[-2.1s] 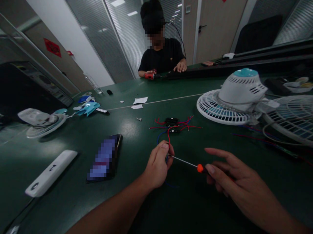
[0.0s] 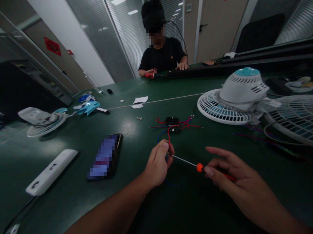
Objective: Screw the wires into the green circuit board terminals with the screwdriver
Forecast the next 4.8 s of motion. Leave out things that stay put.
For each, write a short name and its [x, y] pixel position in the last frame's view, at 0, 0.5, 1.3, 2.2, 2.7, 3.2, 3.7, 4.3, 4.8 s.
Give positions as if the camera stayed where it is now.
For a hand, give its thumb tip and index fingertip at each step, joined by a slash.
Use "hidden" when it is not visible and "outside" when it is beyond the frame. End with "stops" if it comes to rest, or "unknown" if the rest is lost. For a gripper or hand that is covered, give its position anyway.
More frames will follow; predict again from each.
right hand: [206, 165]/[203, 151] [205, 165]/[204, 150] [207, 164]/[200, 158] [205, 167]/[202, 153] [204, 168]/[201, 151] [203, 169]/[200, 152] [203, 170]/[201, 151] stops

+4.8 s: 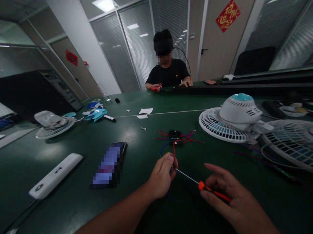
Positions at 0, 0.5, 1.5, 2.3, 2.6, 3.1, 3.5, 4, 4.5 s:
orange and black screwdriver: [202, 187] [203, 186] [201, 187] [202, 185] [206, 178] [209, 175] stops
small circuit board with red and blue wires: [172, 168] [174, 170] [172, 169] [172, 167] [170, 164] [179, 144] [180, 148] [177, 150] [179, 144]
left hand: [172, 155]/[177, 167] [173, 156]/[177, 169] [172, 155]/[177, 167] [171, 153]/[176, 165] [170, 152]/[175, 162] [184, 149]/[180, 153] [182, 155]/[179, 154] [176, 157]/[175, 154] [172, 151]/[174, 148]
right hand: [204, 188]/[203, 167] [204, 188]/[199, 171] [205, 183]/[202, 166] [204, 185]/[198, 173] [205, 181]/[200, 172] [210, 176]/[202, 171] unknown

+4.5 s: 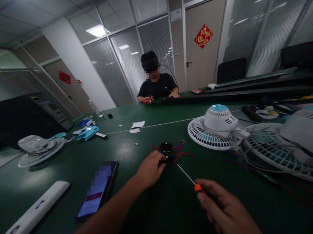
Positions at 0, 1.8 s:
small circuit board with red and blue wires: [168, 159] [161, 162]
left hand: [163, 165]/[165, 162] [174, 184]/[167, 195]

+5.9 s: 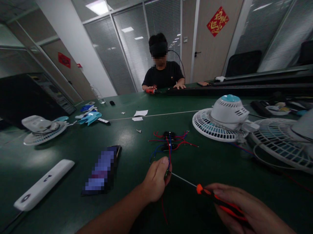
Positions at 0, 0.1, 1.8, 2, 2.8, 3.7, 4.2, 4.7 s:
orange and black screwdriver: hidden [201, 190] hidden hidden [232, 162] [203, 187] [202, 181] [192, 182]
green circuit board with red and blue wires: [168, 174] [168, 174] [168, 177] [170, 175] [178, 174] [182, 191] [191, 189] [183, 183]
left hand: [168, 156]/[171, 177] [168, 157]/[171, 175] [167, 158]/[170, 178] [168, 157]/[172, 177] [184, 180]/[178, 173] [179, 204]/[181, 192] [189, 197]/[191, 188] [182, 186]/[181, 179]

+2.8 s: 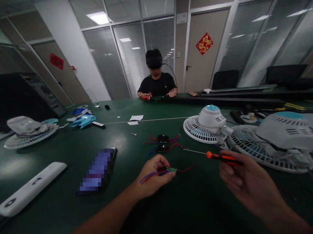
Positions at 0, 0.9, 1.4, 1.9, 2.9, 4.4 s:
orange and black screwdriver: [211, 155] [189, 174] [189, 174] [182, 176] [179, 162] [180, 162]
green circuit board with red and blue wires: [170, 170] [174, 184] [181, 182] [174, 177] [179, 179] [178, 179]
left hand: [175, 174]/[170, 169] [171, 194]/[173, 185] [179, 189]/[181, 182] [173, 180]/[173, 175] [175, 183]/[175, 181] [175, 184]/[175, 181]
right hand: [224, 151]/[222, 156] [188, 161]/[190, 170] [189, 180]/[181, 178] [182, 181]/[176, 178] [175, 148]/[177, 147] [174, 149]/[176, 147]

